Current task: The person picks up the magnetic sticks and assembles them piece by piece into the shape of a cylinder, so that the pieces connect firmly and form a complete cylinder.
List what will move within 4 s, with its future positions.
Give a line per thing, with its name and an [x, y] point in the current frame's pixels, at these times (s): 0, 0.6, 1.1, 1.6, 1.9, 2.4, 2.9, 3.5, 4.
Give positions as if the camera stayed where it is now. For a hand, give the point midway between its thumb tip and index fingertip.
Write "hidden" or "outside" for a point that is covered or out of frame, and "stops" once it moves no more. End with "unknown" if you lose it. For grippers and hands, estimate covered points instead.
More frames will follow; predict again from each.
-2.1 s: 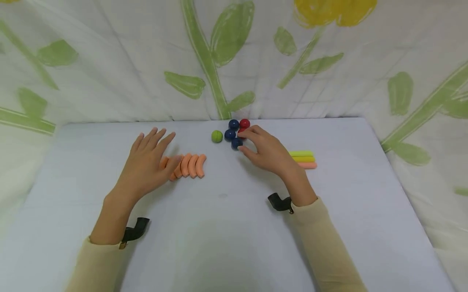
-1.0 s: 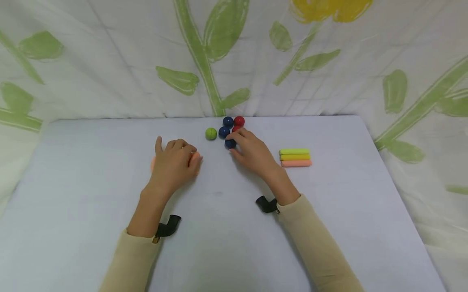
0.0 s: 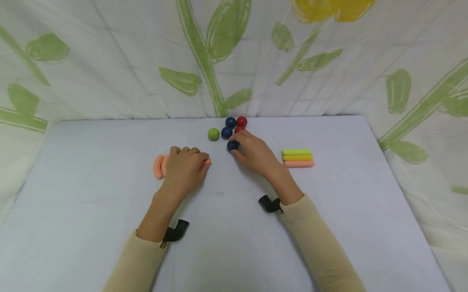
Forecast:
dark blue magnetic ball: [233, 146] [232, 147] [231, 149] [228, 150] [229, 150] [230, 149] [229, 151] [223, 158] [220, 161]
curved peach magnetic stick: [207, 164] [217, 169] [220, 174] [220, 176] [218, 172] [218, 174] [218, 173] [222, 178] [221, 182]
left hand: [206, 160] [219, 167] [222, 162] [224, 167] [221, 164] [219, 168] [216, 163] [218, 163] [216, 167]
right hand: [228, 146] [227, 147] [226, 148] [224, 150] [224, 149] [225, 150] [225, 150] [219, 158] [218, 161]

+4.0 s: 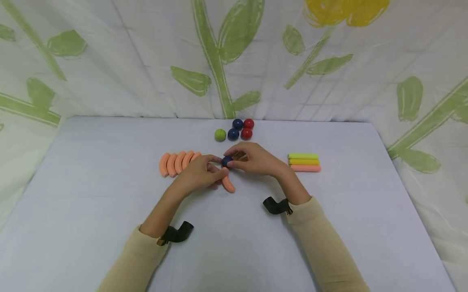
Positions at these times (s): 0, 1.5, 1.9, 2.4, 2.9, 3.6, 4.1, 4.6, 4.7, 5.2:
dark blue magnetic ball: [227, 161] [224, 167] [217, 174] [218, 178] [217, 179] [218, 179] [214, 179] stops
red magnetic ball: [246, 134] [246, 134] [246, 134] [246, 134] [246, 134] [247, 134] [246, 141] [244, 144] [244, 146] [246, 160]
curved peach magnetic stick: [227, 182] [225, 188] [224, 194] [225, 198] [225, 200] [228, 199] [227, 196] [228, 194] stops
left hand: [222, 167] [221, 169] [217, 177] [219, 184] [218, 198] [221, 197] [220, 196] [220, 194] stops
right hand: [225, 162] [228, 153] [227, 153] [227, 154] [228, 154] [242, 138] [243, 140] [239, 145] [239, 146] [241, 160]

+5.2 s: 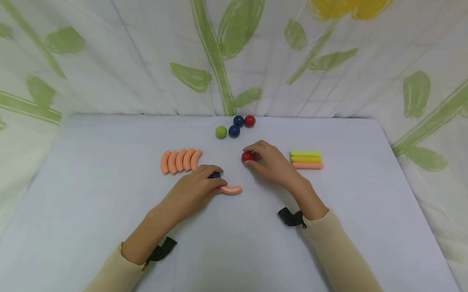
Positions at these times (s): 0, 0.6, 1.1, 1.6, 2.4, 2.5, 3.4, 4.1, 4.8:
dark blue magnetic ball: [214, 176] [213, 174] [212, 174] [211, 174] [216, 186] [217, 187] [220, 190] stops
red magnetic ball: [247, 157] [248, 174] [244, 179] [243, 177] [244, 169] [244, 169] [243, 167] stops
curved peach magnetic stick: [195, 160] [195, 160] [195, 160] [195, 160] [195, 160] [195, 160] [195, 160] [202, 158] [207, 160]
left hand: [221, 189] [219, 186] [219, 186] [216, 185] [219, 189] [220, 190] [199, 170] [200, 160] [207, 158]
right hand: [242, 158] [244, 174] [239, 180] [240, 178] [242, 170] [242, 169] [240, 166] [238, 167] [234, 166]

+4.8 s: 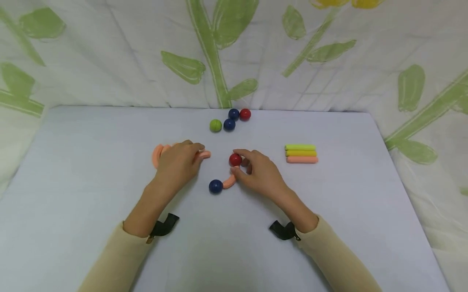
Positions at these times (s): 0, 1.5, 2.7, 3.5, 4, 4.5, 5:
dark blue magnetic ball: [216, 187] [238, 194] [238, 191] [238, 198] [235, 201] [232, 205] [230, 208]
red magnetic ball: [235, 160] [231, 161] [229, 160] [238, 164] [241, 166] [246, 169] hidden
curved peach magnetic stick: [230, 181] [242, 172] [243, 174] [246, 185] [247, 189] [246, 193] [248, 197]
curved peach magnetic stick: [202, 155] [213, 165] [213, 161] [221, 163] [224, 164] [227, 166] [230, 167]
left hand: [202, 153] [217, 161] [214, 160] [223, 160] [221, 164] [223, 164] [228, 165]
right hand: [230, 161] [235, 169] [234, 167] [228, 165] [231, 166] stops

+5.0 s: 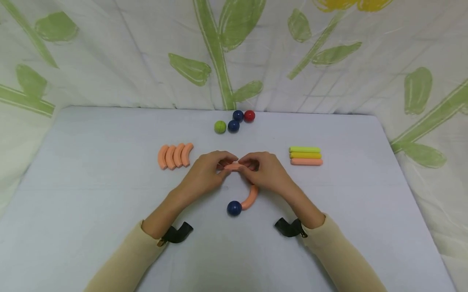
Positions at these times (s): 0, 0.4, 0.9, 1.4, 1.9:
left hand: [232, 165] [223, 148] [214, 123] [219, 124] [221, 134]

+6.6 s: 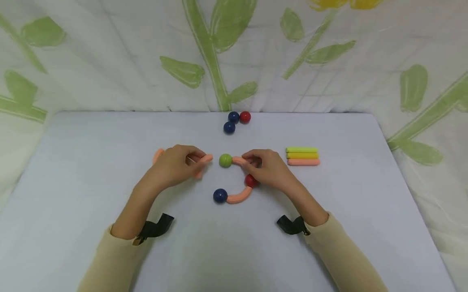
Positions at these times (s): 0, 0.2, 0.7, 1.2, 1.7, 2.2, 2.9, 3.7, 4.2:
dark blue magnetic ball: [220, 195] [220, 195] [220, 196] [220, 196] [220, 196] [220, 196] [218, 193] [214, 190] [211, 187]
curved peach magnetic stick: [240, 196] [240, 197] [240, 197] [240, 197] [240, 197] [240, 197] [238, 195] [233, 196] [230, 196]
curved peach magnetic stick: [202, 164] [203, 168] [207, 173] [208, 174] [211, 176] [213, 178] [212, 176] [212, 171] [211, 168]
left hand: [206, 160] [206, 164] [208, 167] [209, 169] [211, 171] [213, 172] [213, 170] [212, 167] [213, 165]

